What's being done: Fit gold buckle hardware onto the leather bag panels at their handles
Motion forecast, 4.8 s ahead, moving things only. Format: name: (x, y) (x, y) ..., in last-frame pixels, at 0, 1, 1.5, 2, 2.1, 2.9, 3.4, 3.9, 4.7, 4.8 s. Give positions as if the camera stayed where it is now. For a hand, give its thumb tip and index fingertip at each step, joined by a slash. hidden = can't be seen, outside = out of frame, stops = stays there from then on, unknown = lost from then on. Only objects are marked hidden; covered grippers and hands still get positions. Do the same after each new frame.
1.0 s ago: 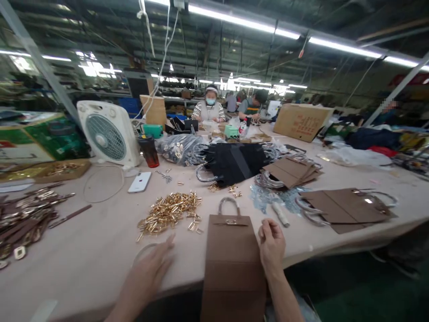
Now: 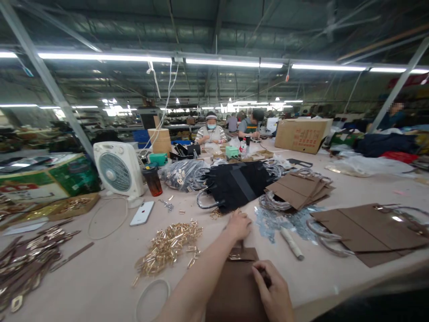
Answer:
stack of black bag panels: (238, 183) (238, 181) (241, 175) stops
small gold buckle hardware: hidden hidden hidden hidden hidden (209, 202) (211, 243) (211, 253) stops

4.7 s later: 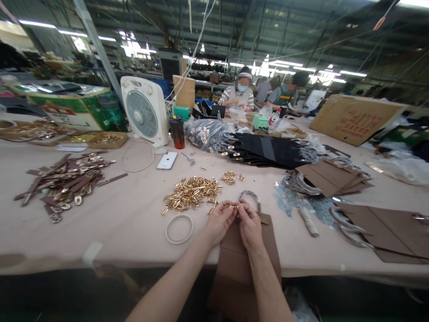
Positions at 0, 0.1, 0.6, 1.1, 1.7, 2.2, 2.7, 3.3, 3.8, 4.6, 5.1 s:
left hand: (234, 208)/(230, 204) (234, 208)/(230, 204) (233, 206)/(231, 204) (232, 204)/(232, 205) (234, 207)/(231, 205) (234, 208)/(231, 206) (238, 212)/(237, 206) (240, 213)/(239, 206) (233, 208)/(232, 203) (234, 209)/(235, 206) (236, 211)/(237, 205)

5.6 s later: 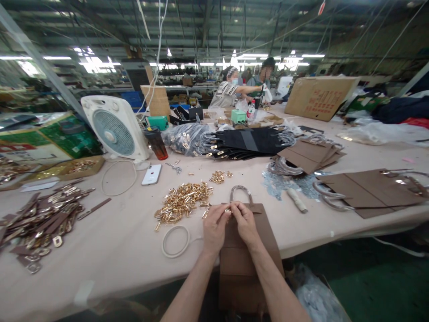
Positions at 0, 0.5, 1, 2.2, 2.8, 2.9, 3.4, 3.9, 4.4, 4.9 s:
brown leather bag panel with handle: (240, 256) (240, 256) (246, 255) (256, 261) (258, 261) (255, 259) (251, 260) (250, 256) stops
small gold buckle hardware: (228, 210) (231, 205) (260, 207) (247, 214) (244, 216) stops
left hand: (229, 212)/(231, 205) (229, 212)/(231, 203) (234, 214)/(232, 201) (253, 238)/(254, 227) (248, 237)/(250, 228) (240, 232)/(243, 224) (231, 227)/(226, 214) (232, 221)/(224, 206) (234, 221)/(223, 204) (236, 221)/(224, 204)
right hand: (232, 206)/(230, 212) (235, 204)/(227, 206) (258, 213)/(260, 205) (247, 218)/(246, 212) (246, 219)/(243, 214) stops

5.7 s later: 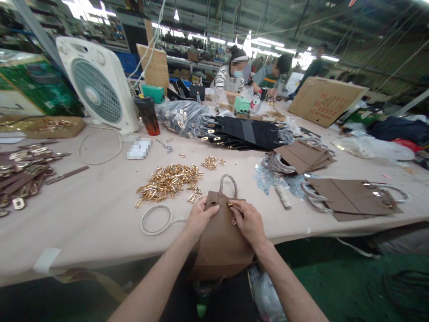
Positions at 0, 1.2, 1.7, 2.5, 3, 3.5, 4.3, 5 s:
brown leather bag panel with handle: (223, 240) (227, 247) (226, 254) (230, 238) (224, 236) (222, 238) stops
small gold buckle hardware: (230, 204) (221, 195) (232, 197) (248, 201) (225, 200) (225, 199) stops
right hand: (234, 209)/(230, 203) (224, 199)/(222, 195) (206, 200)/(200, 203) (249, 205)/(251, 201) (227, 202)/(228, 201) (226, 202)/(228, 199) (225, 203)/(226, 197) (224, 203)/(224, 195)

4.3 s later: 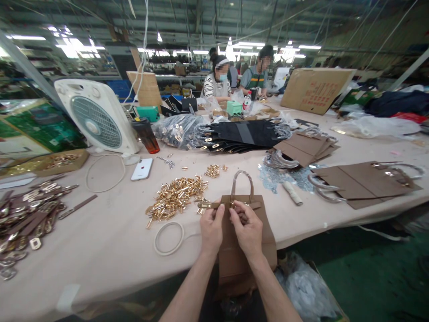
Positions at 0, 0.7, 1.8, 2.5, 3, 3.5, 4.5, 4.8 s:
brown leather bag panel with handle: (236, 248) (236, 248) hidden hidden (246, 252) (254, 248) stops
small gold buckle hardware: (233, 205) (230, 205) hidden hidden (234, 208) (276, 207) (263, 209) (265, 204)
right hand: (233, 211)/(233, 204) (233, 210)/(231, 203) (202, 214)/(196, 216) (197, 210)/(195, 212) (233, 213)/(234, 207) (279, 210)/(277, 207) (261, 214)/(255, 208) (268, 205)/(264, 203)

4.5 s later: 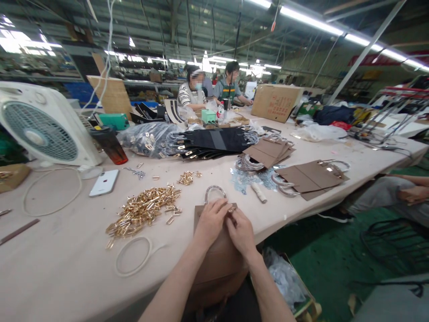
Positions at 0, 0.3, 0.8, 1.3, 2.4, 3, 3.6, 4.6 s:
left hand: (225, 212)/(231, 205) (227, 215)/(226, 200) (235, 221)/(224, 207) (235, 222)/(223, 205) (234, 222)/(225, 207) (233, 221)/(226, 207) (234, 203)/(227, 211) (230, 202)/(229, 209)
right hand: (228, 216)/(223, 211) (234, 206)/(232, 205) (235, 207)/(236, 207) (236, 210)/(235, 207) (235, 212)/(234, 208) (236, 213)/(233, 209) (237, 215)/(237, 211) (233, 213)/(231, 208)

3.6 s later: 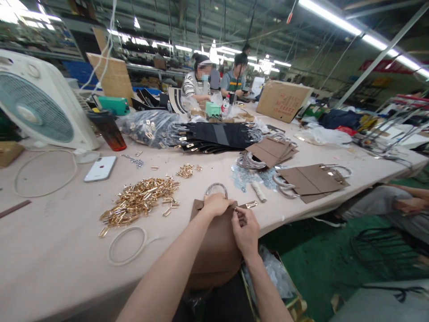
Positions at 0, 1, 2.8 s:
left hand: (233, 201)/(225, 207) (229, 198)/(227, 206) (190, 189)/(202, 193)
right hand: (235, 213)/(235, 209) (232, 210)/(230, 205) (237, 221)/(238, 199)

